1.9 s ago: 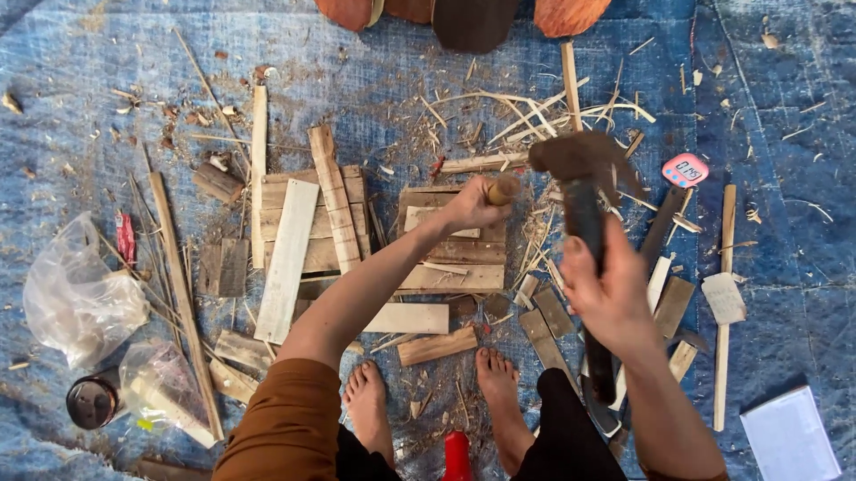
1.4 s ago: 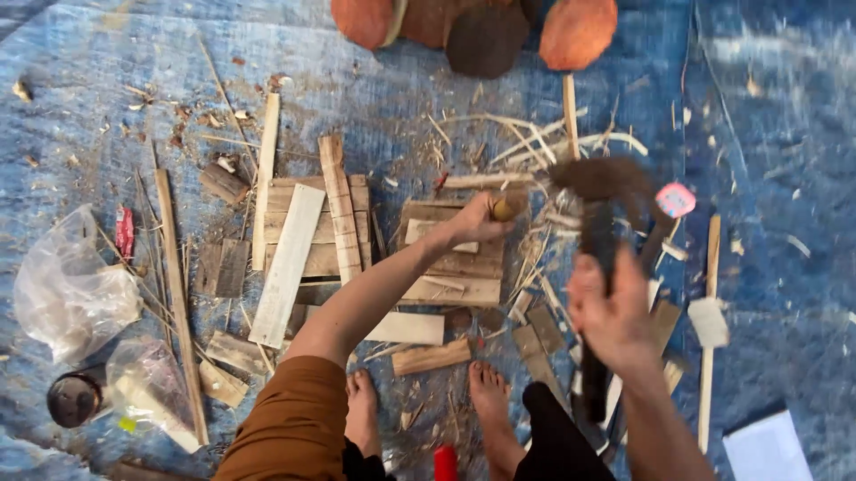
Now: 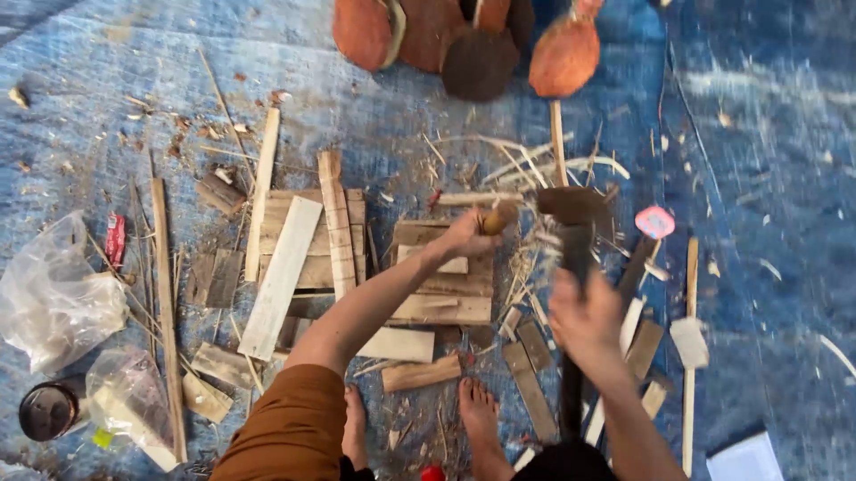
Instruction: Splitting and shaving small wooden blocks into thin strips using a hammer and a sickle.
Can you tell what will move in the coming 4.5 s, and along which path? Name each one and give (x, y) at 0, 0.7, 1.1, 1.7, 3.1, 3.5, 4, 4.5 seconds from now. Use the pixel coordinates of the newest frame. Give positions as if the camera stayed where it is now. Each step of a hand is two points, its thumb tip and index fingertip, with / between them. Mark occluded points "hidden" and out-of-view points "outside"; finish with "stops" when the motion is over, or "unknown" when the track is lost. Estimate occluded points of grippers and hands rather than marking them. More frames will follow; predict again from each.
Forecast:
claw hammer: (576, 274) (658, 267) (606, 292) (595, 292) hidden hidden (574, 337) (574, 337)
wooden-handled chisel: (491, 223) (481, 223) (467, 196) (466, 206) (530, 294) stops
small pale wooden block: (432, 259) (432, 259) (432, 259) (432, 259) (439, 253) (441, 249) (437, 243) (443, 246)
left hand: (505, 232)/(489, 239) (489, 242)/(489, 239) (482, 217)/(492, 211) (477, 226)/(479, 220) (491, 257)/(486, 238) (425, 271)/(426, 246) (418, 234)/(433, 249) (424, 250)/(437, 247)
right hand: (558, 270)/(561, 291) (624, 278)/(622, 277) (590, 298)/(576, 309) (584, 295)/(573, 313) (506, 305)/(507, 301) (502, 314)/(499, 313) (501, 319)/(500, 310) (506, 313)/(509, 306)

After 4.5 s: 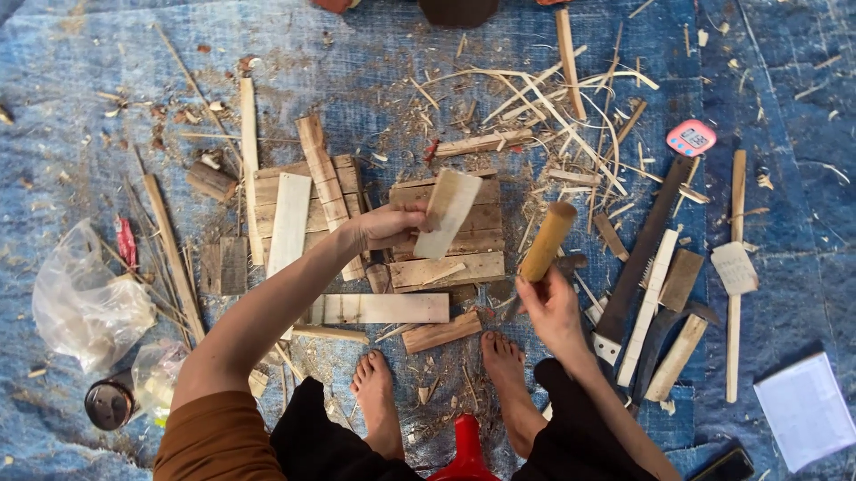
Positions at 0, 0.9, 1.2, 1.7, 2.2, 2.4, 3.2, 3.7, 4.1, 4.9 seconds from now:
wooden-handled chisel: (538, 261) (584, 209) stops
small pale wooden block: (447, 214) (442, 203) (458, 204) (434, 211) (431, 201) (437, 206) (442, 210) (458, 217) (458, 217) (442, 214)
long-handled sickle: (638, 387) (638, 387) (673, 410) (718, 411) outside (581, 460) outside outside hidden (562, 434)
left hand: (428, 219)/(442, 215) (441, 214)/(452, 202) (448, 215)/(453, 199) (413, 222)/(410, 201) (431, 217)/(431, 195) (432, 215)/(438, 197) (418, 202)/(400, 176) (412, 224)/(404, 211) (415, 234)/(407, 217) (425, 205)/(420, 187)
right hand: (520, 280)/(524, 272) (601, 354)/(605, 354) (622, 389)/(645, 388) (667, 370)/(689, 368) (725, 380)/(721, 385) (517, 324)/(516, 311) (550, 360)/(536, 348) outside/(823, 474) (741, 414)/(682, 451) (510, 304)/(495, 275)

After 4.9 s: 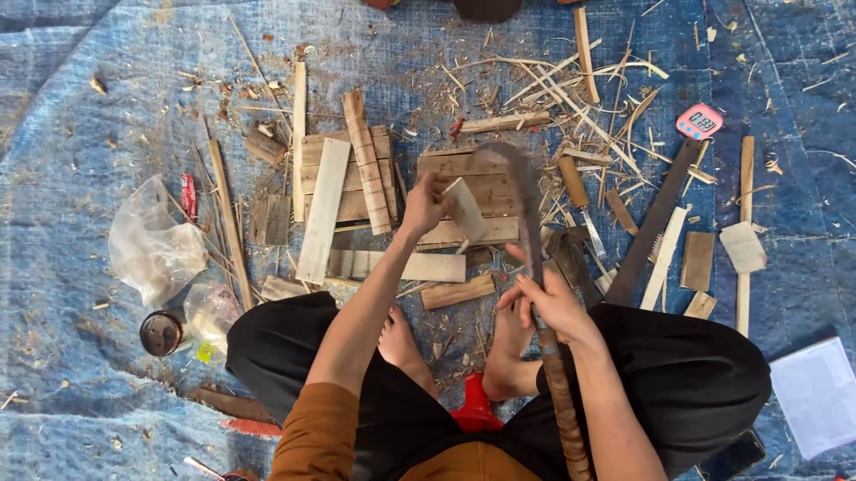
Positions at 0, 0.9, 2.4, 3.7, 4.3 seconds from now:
long-handled sickle: (539, 301) (496, 289) (503, 287) (496, 282) (495, 277)
left hand: (449, 201)/(444, 186) (443, 208)/(444, 203) (451, 209)/(453, 197) (443, 221)/(437, 195) (448, 234)/(441, 220)
right hand: (520, 275)/(507, 251) (489, 270)/(476, 257) (493, 281)/(478, 269) (485, 273)/(483, 271) (487, 271)/(486, 272)

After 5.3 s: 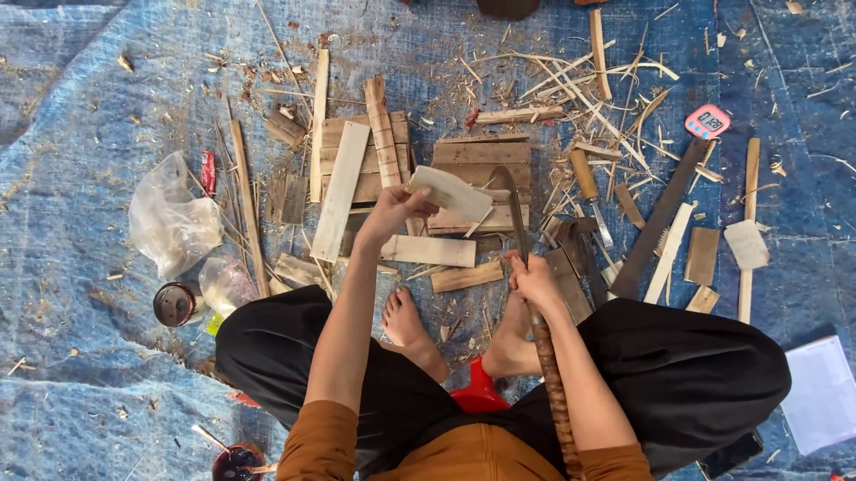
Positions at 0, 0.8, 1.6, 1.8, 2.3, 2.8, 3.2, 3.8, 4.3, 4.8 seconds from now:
small pale wooden block: (451, 195) (447, 212) (458, 183) (458, 192) (461, 198) (463, 198) (465, 195) (473, 199) (477, 204) (476, 197)
long-handled sickle: (530, 278) (510, 281) (524, 278) (518, 279) (507, 272) (507, 274) (510, 277) stops
left hand: (427, 192)/(429, 196) (448, 178)/(457, 195) (457, 195)/(461, 184) (456, 202)/(460, 193) (459, 209)/(462, 200) (459, 209)/(464, 198) (459, 204)/(465, 191) (464, 211)/(470, 201) (473, 207)/(478, 197) (464, 202)/(471, 192)
right hand: (516, 259)/(506, 259) (505, 277)/(507, 243) (512, 260)/(500, 228) (502, 249)/(495, 217) (484, 204)/(480, 191) (484, 203)/(475, 187) (485, 205)/(479, 185) (493, 211)/(488, 195) (498, 212)/(495, 191) (497, 211)/(501, 197)

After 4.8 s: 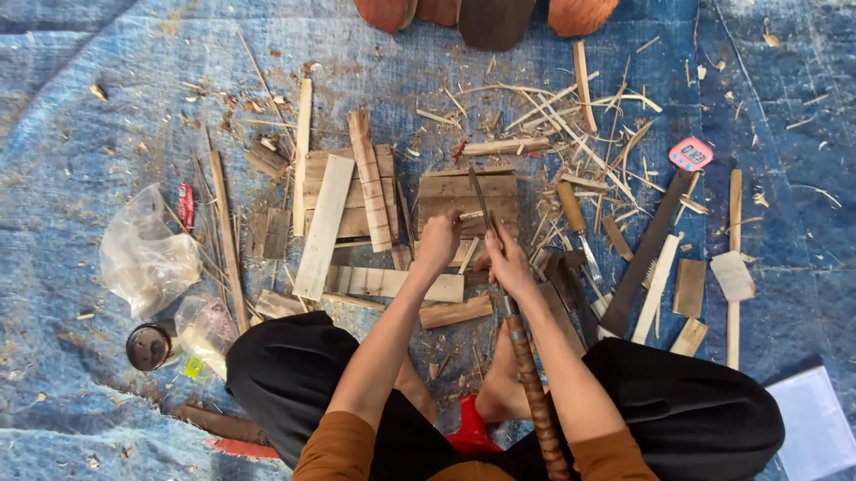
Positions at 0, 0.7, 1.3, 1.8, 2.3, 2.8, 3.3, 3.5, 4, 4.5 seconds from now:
small pale wooden block: (468, 216) (419, 208) (415, 216) (458, 211) (458, 216) (441, 214) (438, 199) (414, 176) (422, 220) (462, 243)
long-handled sickle: (510, 297) (528, 309) (533, 311) (508, 300) (499, 303) (517, 308) (512, 320) (547, 308) (543, 336) (534, 326)
left hand: (456, 222)/(462, 211) (416, 204)/(418, 186) (417, 211)/(420, 198) (446, 224)/(446, 202) (457, 236)/(451, 210) (421, 217)/(425, 207) (422, 203)/(431, 196) (365, 189)/(376, 187) (390, 181)/(401, 189) (440, 210)/(441, 201)
right hand: (489, 232)/(493, 217) (512, 288)/(512, 276) (520, 285)/(522, 270) (495, 286)/(502, 270) (485, 290)/(492, 274) (498, 295)/(493, 298) (497, 305)/(504, 283) (532, 301)/(538, 290) (528, 312)/(504, 307) (511, 292)/(495, 283)

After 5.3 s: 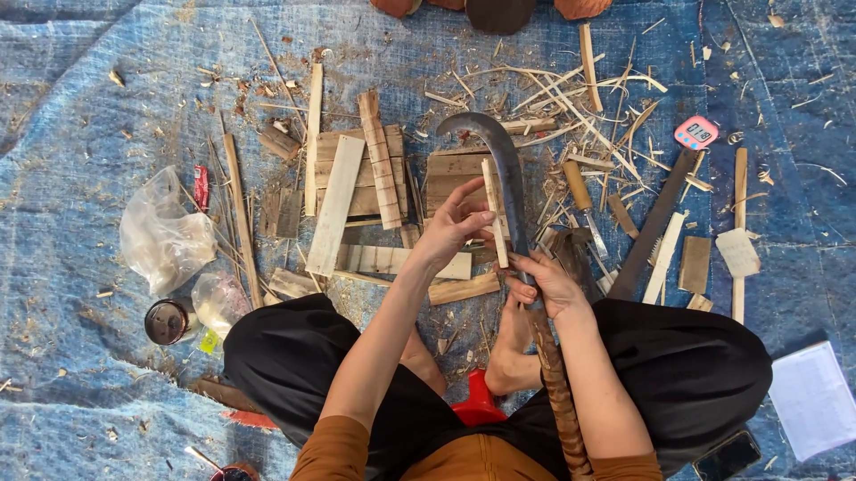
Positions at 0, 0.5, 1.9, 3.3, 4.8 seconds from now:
small pale wooden block: (495, 214) (470, 197) (455, 204) (446, 195) (455, 189)
long-handled sickle: (528, 283) (540, 290) (500, 287) stops
left hand: (493, 216)/(482, 178) (453, 192)/(465, 173) (454, 212)/(455, 201) (446, 203)/(449, 187) (451, 201)/(450, 189)
right hand: (512, 256)/(509, 257) (517, 250)/(508, 251) (490, 273)/(480, 251) (495, 270)/(485, 249) (493, 273)/(493, 255)

